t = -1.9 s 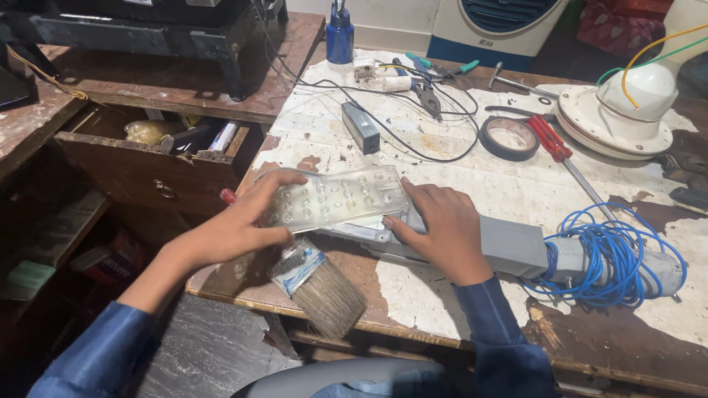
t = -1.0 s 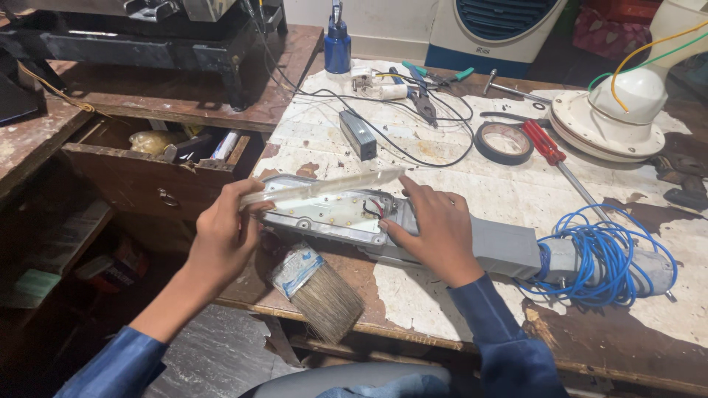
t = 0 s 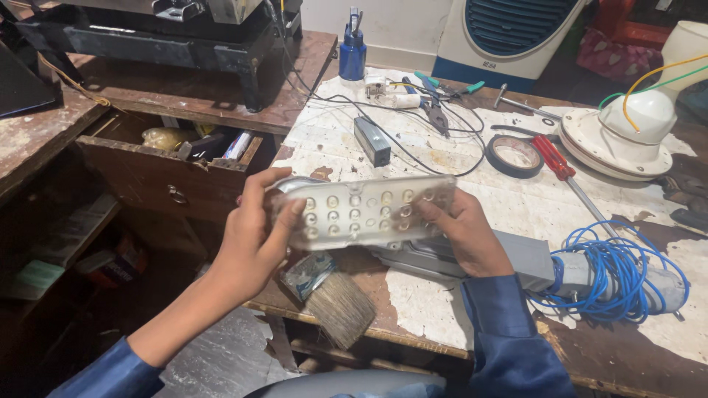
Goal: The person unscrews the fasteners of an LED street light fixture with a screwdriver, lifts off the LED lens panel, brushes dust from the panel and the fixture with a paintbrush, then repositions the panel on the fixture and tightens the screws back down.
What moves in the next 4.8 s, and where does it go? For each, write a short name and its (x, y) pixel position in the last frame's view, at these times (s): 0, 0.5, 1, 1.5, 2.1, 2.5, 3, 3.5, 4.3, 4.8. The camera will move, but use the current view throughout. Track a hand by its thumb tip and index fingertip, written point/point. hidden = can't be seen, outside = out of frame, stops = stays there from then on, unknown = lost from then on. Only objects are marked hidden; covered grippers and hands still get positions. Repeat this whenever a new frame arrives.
clear LED lens panel: (361, 210) (382, 195) (376, 201) (377, 200) (426, 171) (439, 173) (441, 168) (442, 167) stops
red-handled paintbrush: (305, 270) (305, 270) (305, 270) (305, 270) (305, 270) (310, 268) (286, 253) (263, 169) (304, 182) (320, 155)
left hand: (290, 208)/(278, 177) (315, 231)/(350, 248) (307, 252)/(334, 220) (314, 252)/(339, 220) (275, 227)/(236, 218) (302, 245)/(236, 202) (282, 232)/(214, 195) (269, 146)/(231, 139) (296, 134)/(245, 106) (306, 136)/(245, 115)
right hand: (424, 206)/(416, 197) (447, 186)/(435, 187) (440, 193)/(427, 192) (439, 187)/(428, 189) (465, 185)/(461, 170) (464, 187)/(466, 168) (465, 188)/(471, 169) stops

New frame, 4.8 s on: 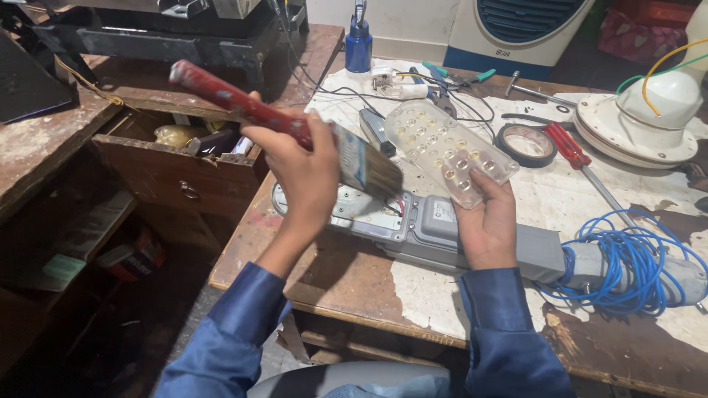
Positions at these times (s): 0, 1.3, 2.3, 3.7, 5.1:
clear LED lens panel: (449, 150) (415, 174) (442, 127) (450, 138) (427, 123)
red-handled paintbrush: (310, 138) (282, 200) (360, 178) (307, 139) (314, 137)
left hand: (301, 123)/(240, 104) (324, 210)/(316, 137) (396, 172)/(376, 127) (347, 133)/(307, 98) (353, 136)/(330, 99)
right hand: (474, 174)/(480, 150) (455, 173)/(455, 161) (476, 154)/(488, 136) (490, 159)/(481, 139) (458, 146)/(466, 136)

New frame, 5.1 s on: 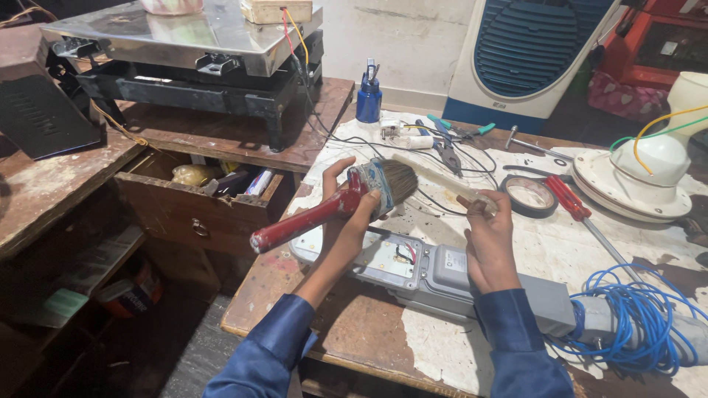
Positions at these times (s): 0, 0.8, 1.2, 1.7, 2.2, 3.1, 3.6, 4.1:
clear LED lens panel: (440, 181) (442, 174) (433, 167) (441, 167) (435, 169) (429, 174) (434, 180) (439, 180)
red-handled paintbrush: (345, 200) (346, 208) (348, 205) (353, 213) (370, 213) (380, 236) (351, 207) (382, 226)
left hand: (375, 195)/(353, 160) (378, 202)/(354, 156) (378, 199)/(353, 159) (385, 204)/(363, 164) (392, 212)/(380, 173) (412, 222)/(389, 172) (391, 202)/(370, 160) (413, 222)/(393, 175)
right hand: (470, 204)/(478, 195) (494, 193)/(468, 187) (463, 204)/(468, 188) (479, 188)/(473, 184) (473, 189)/(464, 189) (471, 195)/(464, 191) (477, 196)/(468, 193) (481, 194)/(474, 194)

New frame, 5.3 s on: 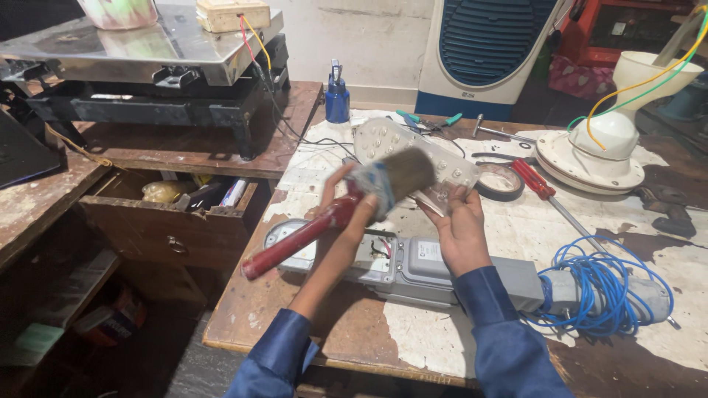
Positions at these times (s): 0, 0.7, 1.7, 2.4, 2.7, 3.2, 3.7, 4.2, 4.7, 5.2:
clear LED lens panel: (415, 163) (414, 167) (398, 177) (405, 170) (392, 183) (397, 181) (406, 170) (399, 180) (403, 173) (404, 176)
red-handled paintbrush: (348, 208) (308, 209) (303, 208) (327, 208) (291, 204) (298, 201) (316, 204) (338, 211) (330, 205) (354, 213)
left hand: (372, 202)/(351, 166) (328, 189)/(290, 171) (322, 184)/(288, 171) (358, 198)/(342, 170) (310, 187)/(289, 178) (320, 183)/(298, 176) (346, 192)/(318, 171) (360, 198)/(320, 168) (353, 192)/(321, 163) (381, 206)/(369, 177)
right hand: (459, 186)/(452, 181) (456, 186)/(448, 183) (441, 182)/(432, 185) (451, 180)/(440, 179) (438, 180)/(429, 186) (442, 179)/(430, 183) (451, 182)/(441, 181) (437, 184)/(430, 186) (447, 182)/(437, 186) (449, 184)/(438, 184)

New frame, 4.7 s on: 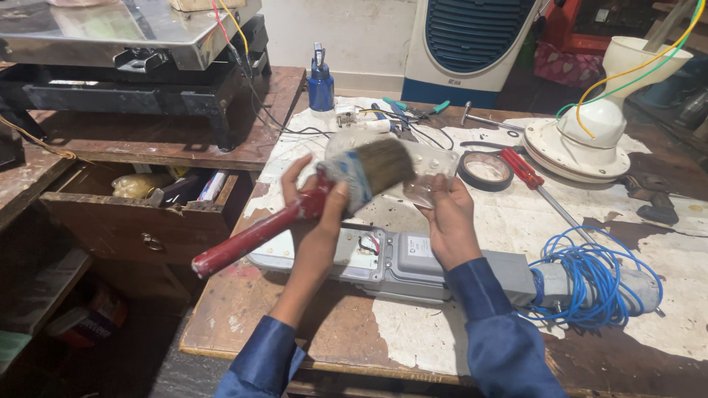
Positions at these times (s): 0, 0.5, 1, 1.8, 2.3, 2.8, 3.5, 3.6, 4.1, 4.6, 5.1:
clear LED lens panel: (393, 166) (394, 169) (400, 160) (404, 162) (416, 150) (400, 165) (410, 158) (417, 153) (429, 133) (413, 137) (378, 177)
red-handled paintbrush: (315, 203) (342, 212) (336, 211) (332, 203) (344, 198) (330, 213) (253, 178) (259, 165) (415, 182) hidden hidden
left hand: (340, 189)/(304, 158) (371, 203)/(357, 173) (368, 205)/(358, 173) (363, 191)/(346, 158) (384, 190)/(368, 150) (358, 191)/(327, 158) (278, 140)/(247, 140) (285, 129)/(264, 135) (447, 142)/(444, 151) (455, 204)/(461, 172) (305, 172)/(262, 114)
right hand: (438, 175)/(429, 179) (441, 177)/(429, 177) (450, 175)/(440, 176) (446, 169)/(435, 171) (441, 185)/(441, 170) (438, 173)/(438, 166) (459, 165)/(449, 162) (474, 164)/(460, 160) (480, 169)/(473, 158) (465, 166)/(454, 158) (437, 159)/(416, 169)

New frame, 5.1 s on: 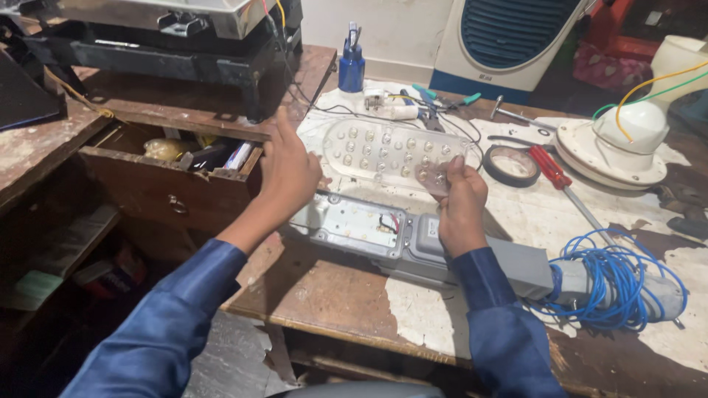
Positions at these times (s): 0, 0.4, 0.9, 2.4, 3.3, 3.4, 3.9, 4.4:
clear LED lens panel: (398, 158) (368, 168) (297, 191) (323, 183) (336, 207) (324, 206) (322, 208) (327, 217)
left hand: (328, 146)/(292, 84) (373, 208)/(385, 119) (322, 221)/(304, 152) (339, 217)/(318, 156) (356, 245)/(329, 177) (353, 247)/(330, 183) (349, 246)/(327, 186) (336, 268)/(342, 198)
right hand: (459, 145)/(437, 153) (439, 149)/(416, 158) (396, 179)/(389, 187) (378, 236)/(382, 227) (386, 241)/(402, 216) (386, 245)/(390, 233) (405, 285)/(386, 240) (400, 284)/(386, 254)

